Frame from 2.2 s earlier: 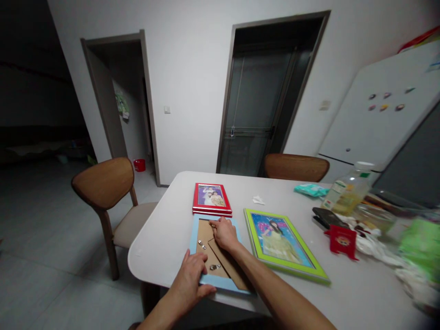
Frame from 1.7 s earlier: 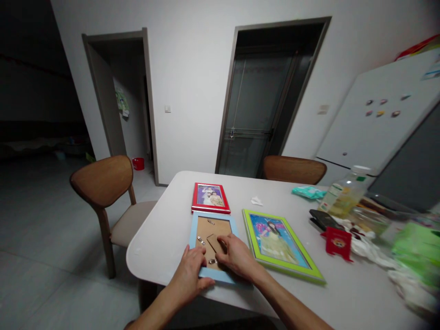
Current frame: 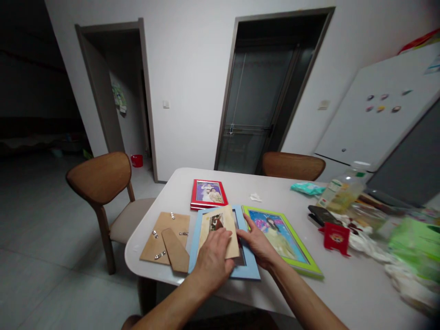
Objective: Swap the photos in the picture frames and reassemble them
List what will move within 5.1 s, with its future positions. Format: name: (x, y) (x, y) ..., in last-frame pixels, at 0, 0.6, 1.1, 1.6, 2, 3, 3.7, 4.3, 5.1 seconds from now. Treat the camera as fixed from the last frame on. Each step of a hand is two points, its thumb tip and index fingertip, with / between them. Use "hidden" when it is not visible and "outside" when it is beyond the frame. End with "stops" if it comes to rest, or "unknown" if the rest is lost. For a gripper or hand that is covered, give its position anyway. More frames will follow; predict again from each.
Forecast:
brown backing board of the blue frame: (167, 239) (167, 239) (167, 239) (167, 239) (167, 239) (167, 239) (163, 229) (217, 239) (216, 243)
pink photo with beige card back: (219, 233) (188, 235) (190, 236) (205, 227) (222, 239) (217, 243) (218, 242) hidden hidden
left hand: (229, 259)/(234, 234) (172, 244)/(171, 233) (193, 262)/(195, 237) (195, 228)/(196, 220) (202, 252)/(201, 235) (201, 261)/(201, 241) (151, 255)/(157, 233) (209, 264)/(211, 250) (214, 282)/(208, 266)
right hand: (235, 229)/(242, 215) (237, 241)/(236, 238) (206, 235)/(208, 219) (218, 225)/(217, 216) (235, 232)/(230, 221) (222, 233)/(222, 230) (178, 248)/(173, 234) (231, 260)/(222, 249) (233, 237)/(229, 238)

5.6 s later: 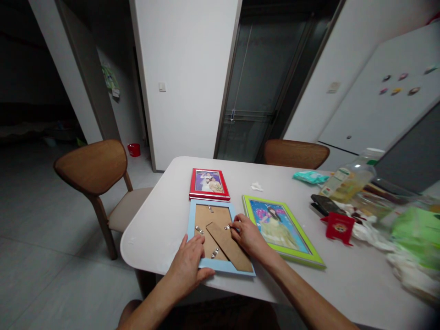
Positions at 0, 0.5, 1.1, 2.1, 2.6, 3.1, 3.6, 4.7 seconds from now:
light blue picture frame: (217, 236) (217, 236) (217, 236) (217, 236) (217, 236) (228, 226) (273, 212) (283, 223)
brown backing board of the blue frame: (217, 236) (217, 236) (217, 236) (217, 236) (217, 236) (221, 224) hidden hidden
pink photo with beige card back: hidden hidden hidden hidden hidden hidden (265, 211) (283, 221)
red frame with purple wedding photo: (209, 182) (209, 182) (209, 182) (209, 182) (209, 182) (209, 182) (209, 182) (217, 179)
left hand: (212, 274)/(207, 258) (212, 275)/(207, 260) (212, 275)/(207, 260) (211, 277)/(206, 261) (210, 276)/(208, 257) (212, 258)/(205, 256) (258, 227)/(238, 205) (216, 197)/(213, 193)
right hand: (232, 228)/(229, 231) (234, 231)/(230, 232) (219, 256)/(212, 260) (205, 217)/(203, 219) (209, 206)/(211, 208) unknown

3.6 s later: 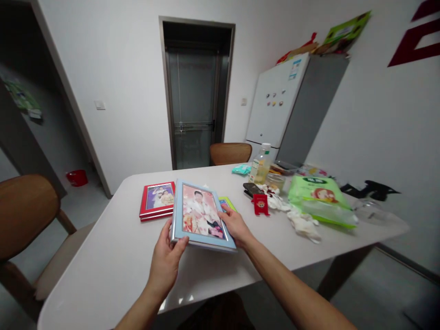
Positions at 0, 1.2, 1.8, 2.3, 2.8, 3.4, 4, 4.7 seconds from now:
light blue picture frame: (202, 214) (224, 218) stops
pink photo with beige card back: (202, 214) (223, 216) stops
red frame with purple wedding photo: (158, 198) (167, 195) (144, 198) (164, 247) (168, 254) stops
brown backing board of the red frame: hidden hidden (147, 198) (166, 245) (170, 253) stops
left hand: (188, 233)/(176, 217) (168, 212)/(165, 209) (127, 201)/(128, 203) (141, 276)/(130, 254) (153, 298)/(146, 269) (160, 300)/(158, 290) stops
right hand: (217, 212)/(218, 204) (194, 219)/(191, 213) (160, 225)/(160, 220) (183, 235)/(178, 228) (187, 241)/(184, 237) (182, 237)/(182, 241) (168, 277)/(162, 281) (151, 244)/(153, 246)

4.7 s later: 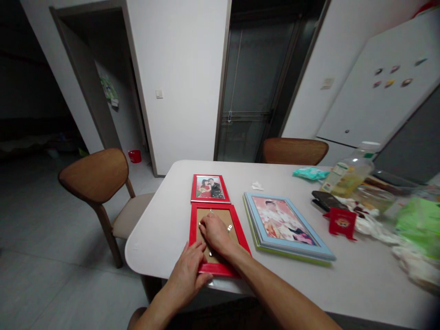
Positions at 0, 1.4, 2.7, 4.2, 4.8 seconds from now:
brown backing board of the red frame: (217, 237) (208, 230) (160, 239) stops
purple wedding photo with beige card back: hidden hidden (209, 220) (188, 218) (224, 237)
left hand: (210, 277)/(209, 264) (196, 236)/(191, 220) (214, 239)/(219, 217) (192, 238)/(200, 217) (200, 240)/(198, 224)
right hand: (202, 223)/(202, 226) (212, 234)/(210, 223) (235, 221)/(238, 205) (205, 212)/(210, 194) (237, 224)/(230, 213)

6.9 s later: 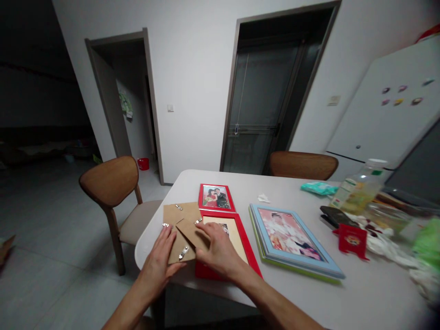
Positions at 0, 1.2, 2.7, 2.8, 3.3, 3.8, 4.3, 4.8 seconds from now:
red frame with purple wedding photo: (225, 244) (225, 244) (225, 244) (225, 244) (225, 244) (225, 244) (221, 233) (269, 220)
brown backing board of the red frame: (184, 231) (221, 239) (220, 242) (220, 242) (220, 242) (220, 242) (220, 233) hidden
purple wedding photo with beige card back: (230, 235) hidden hidden hidden hidden hidden hidden (270, 218)
left hand: (180, 260)/(178, 233) (221, 281)/(218, 265) (218, 280)/(217, 256) (219, 280)/(217, 254) (220, 280)/(217, 263) (217, 283)/(217, 255) (212, 265)/(209, 262) (263, 238)/(240, 209)
right hand: (200, 250)/(194, 227) (226, 268)/(218, 263) (221, 238)/(216, 236) (213, 236)/(209, 237) (211, 231)/(209, 232) (217, 217)/(218, 219) (240, 212)/(236, 211) (274, 222)/(268, 213)

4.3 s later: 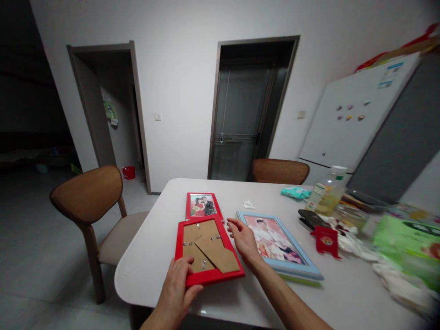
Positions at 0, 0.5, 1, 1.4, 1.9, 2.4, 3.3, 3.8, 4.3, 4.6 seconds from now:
red frame with purple wedding photo: (208, 247) (251, 230) (277, 237) (273, 236) (277, 240) stops
purple wedding photo with beige card back: hidden (252, 227) (276, 234) (271, 234) (275, 237) stops
red frame with photo of couple in red dress and dark suit: (203, 206) (203, 206) (203, 206) (203, 206) (204, 221) (204, 261) (200, 247) (206, 252) stops
left hand: (200, 284)/(197, 280) (247, 251)/(225, 221) (263, 256)/(256, 237) (235, 233)/(228, 221) (214, 250)/(209, 233) (222, 325)/(221, 293) (184, 271)/(173, 252) (191, 283)/(185, 258) (197, 289)/(198, 278) (197, 290)/(198, 276)
right hand: (226, 222)/(223, 221) (258, 231)/(253, 221) (293, 230)/(291, 225) (283, 227)/(278, 221) (227, 243)/(224, 230) (231, 257)/(225, 241) (207, 265)/(201, 253) (212, 269)/(203, 261) (200, 265)/(195, 262) (189, 242)/(190, 247)

